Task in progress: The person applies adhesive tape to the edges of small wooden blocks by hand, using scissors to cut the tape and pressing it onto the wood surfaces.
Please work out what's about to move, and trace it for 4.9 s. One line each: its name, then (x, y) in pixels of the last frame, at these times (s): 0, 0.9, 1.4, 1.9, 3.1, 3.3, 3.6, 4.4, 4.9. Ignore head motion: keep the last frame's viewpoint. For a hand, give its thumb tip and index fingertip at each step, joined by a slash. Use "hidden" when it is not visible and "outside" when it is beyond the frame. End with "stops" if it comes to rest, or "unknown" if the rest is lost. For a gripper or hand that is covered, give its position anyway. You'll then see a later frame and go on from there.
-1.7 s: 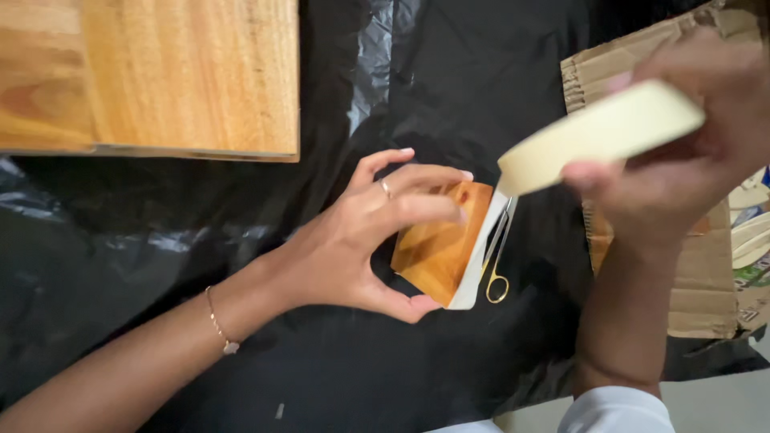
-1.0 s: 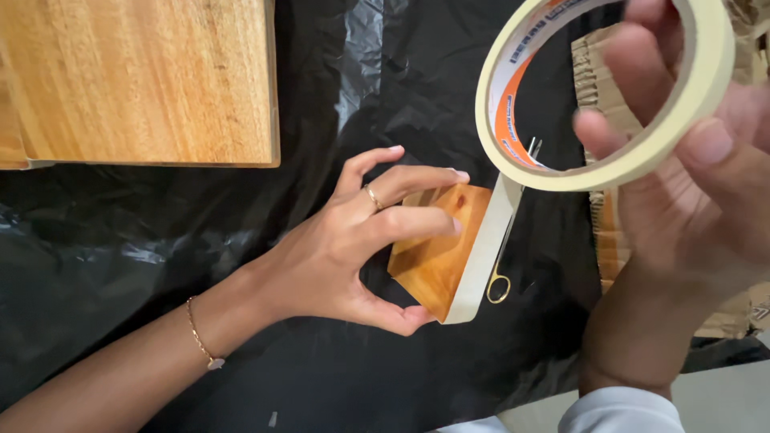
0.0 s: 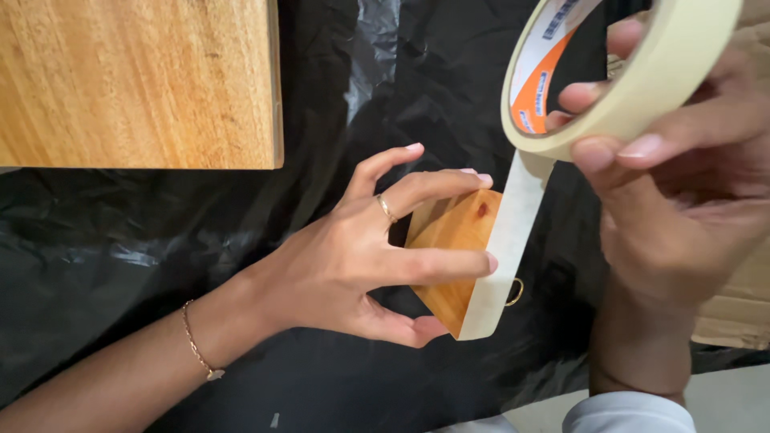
roll of masking tape: (621, 51) (614, 43) (596, 43) (525, 95) (507, 75) (503, 77) (503, 89) stops
left hand: (453, 319)/(489, 269) (453, 314)/(488, 271) (453, 317)/(491, 275) (446, 321)/(481, 279) (440, 321)/(469, 288) (443, 317)/(467, 286) (435, 320)/(472, 281) (441, 327)/(473, 212) (434, 330)/(476, 198)
right hand: (581, 141)/(634, 150) (577, 124)/(623, 140) (565, 114)/(605, 128) (561, 134)/(534, 71) (498, 133)/(533, 57) (491, 134)/(520, 63) (571, 361)/(496, 312) (536, 371)/(448, 318) (560, 337)/(469, 270)

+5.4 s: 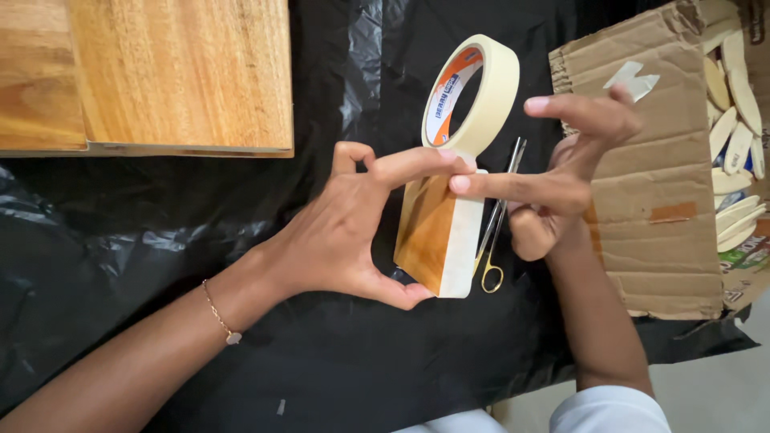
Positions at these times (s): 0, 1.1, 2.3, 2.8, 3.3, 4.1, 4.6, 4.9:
small wooden block: (437, 233) (438, 241) (443, 238) (440, 238) (444, 244) (450, 251) (441, 249) (441, 252)
roll of masking tape: (470, 99) (470, 99) (470, 99) (470, 99) (470, 99) (564, 210) (546, 223) (554, 234)
left hand: (430, 293)/(446, 162) (429, 309)/(429, 157) (425, 302)/(425, 181) (423, 298)/(425, 182) (422, 299)/(438, 201) (427, 336)/(472, 286) (471, 338)/(438, 189) (466, 320)/(453, 197)
right hand: (523, 190)/(458, 176) (411, 292)/(456, 220) (442, 326)/(487, 284) (510, 288)/(448, 237) (509, 149)/(526, 62) (555, 304)/(630, 143) (627, 173)/(560, 162) (654, 178)/(550, 167)

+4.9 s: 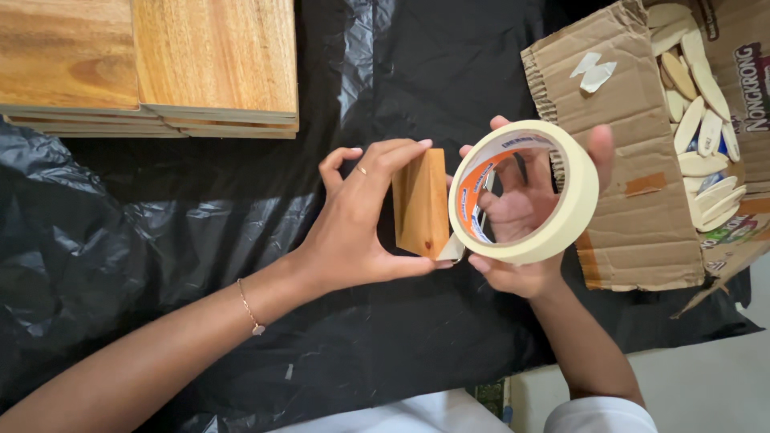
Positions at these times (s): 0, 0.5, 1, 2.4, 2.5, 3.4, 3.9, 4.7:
roll of masking tape: (523, 191) (516, 199) (508, 195) (498, 69) (496, 68) stops
left hand: (448, 268)/(427, 152) (446, 269)/(432, 147) (437, 266)/(429, 143) (424, 261)/(424, 149) stops
right hand: (603, 134)/(507, 123) (520, 258)/(489, 202) (515, 220)/(479, 165) (440, 137)/(434, 132) (435, 138)/(432, 131) stops

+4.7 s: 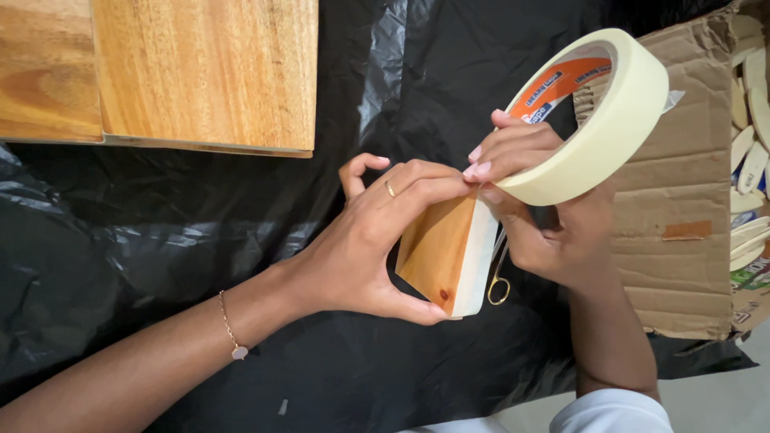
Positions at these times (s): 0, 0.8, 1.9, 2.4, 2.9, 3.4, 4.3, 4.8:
roll of masking tape: (577, 117) (512, 114) (595, 114) (568, 108) (567, 108) (565, 107) (509, 116) (509, 116)
left hand: (451, 316)/(470, 196) (454, 314)/(483, 244) (456, 312)/(474, 197) (454, 310)/(470, 191) (451, 314)/(458, 197) (453, 316)/(458, 203) (447, 312)/(478, 237) (447, 310)/(482, 240)
right hand: (483, 183)/(481, 176) (489, 182)/(470, 163) (490, 176)/(499, 161) (482, 176)/(490, 161) (485, 175)/(490, 163) (484, 175)/(488, 163) (525, 308)/(479, 249) (545, 343)/(476, 318)

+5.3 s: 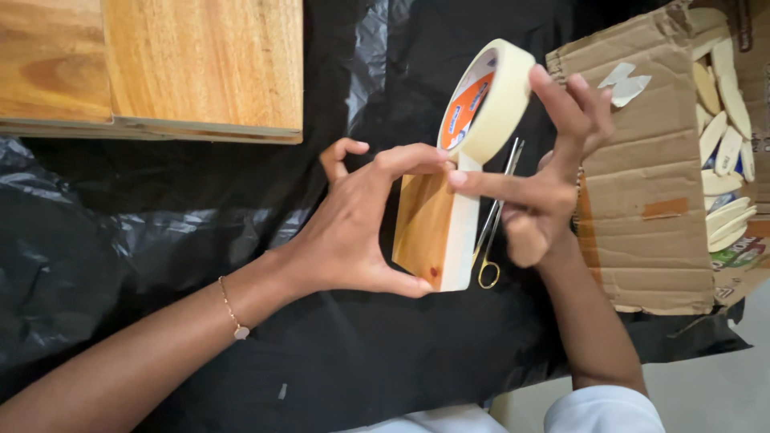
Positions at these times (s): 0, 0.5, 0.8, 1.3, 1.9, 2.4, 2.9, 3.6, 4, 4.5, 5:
small wooden block: (434, 229) (439, 226) (442, 230) (457, 222) (442, 210) (435, 210) (439, 213) (444, 231) stops
roll of masking tape: (486, 102) (486, 102) (486, 102) (577, 140) (551, 232) (549, 241) (555, 245) (548, 106) (541, 70) (559, 57) (563, 55)
left hand: (431, 286)/(436, 162) (433, 290)/(440, 164) (435, 289)/(443, 165) (446, 266)/(486, 224) (463, 267)/(439, 185) (460, 266)/(444, 147) (461, 274)/(455, 150) (445, 290)/(463, 176) stops
right hand: (517, 203)/(449, 174) (521, 195)/(454, 183) (523, 205)/(456, 160) (568, 227)/(599, 90) (524, 321)/(592, 171) (518, 332)/(586, 164) (600, 323)/(632, 196) (504, 175)/(534, 135) (521, 130)/(521, 122) (489, 121)/(485, 122) (490, 117)/(479, 122)

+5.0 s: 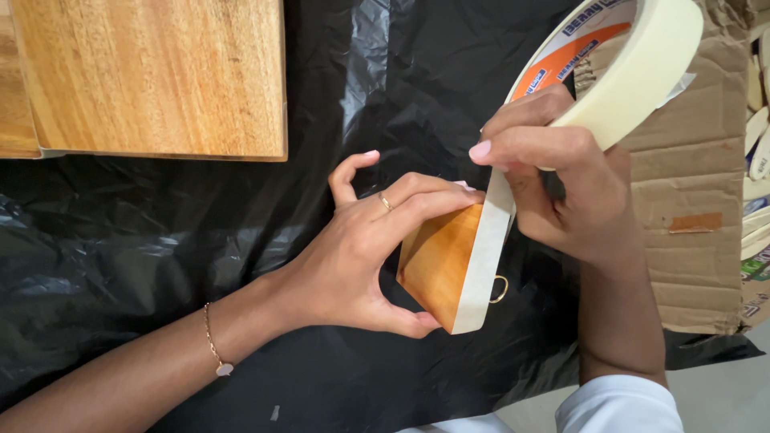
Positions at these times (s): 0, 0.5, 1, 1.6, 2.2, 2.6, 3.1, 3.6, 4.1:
small wooden block: (448, 265) (448, 265) (449, 272) (447, 278) (450, 276) (453, 278) (456, 290) (474, 268) (455, 270)
roll of masking tape: (599, 67) (572, 73) (482, 115) (492, 129) (492, 129) (492, 129) (475, 143) (645, 243) (588, 263)
left hand: (446, 325)/(470, 204) (446, 325)/(471, 201) (437, 330)/(489, 248) (445, 340)/(487, 246) (434, 335)/(454, 209) (434, 340)/(463, 208) (440, 344)/(467, 228) (439, 263)/(513, 312) (473, 336)/(472, 223)
right hand: (504, 140)/(491, 150) (489, 144)/(475, 143) (500, 158)/(472, 76) (522, 344)/(445, 326) (537, 334)/(463, 308) (546, 250)/(469, 188) (532, 193)/(467, 101) (580, 341)/(640, 138) (505, 335)/(610, 168)

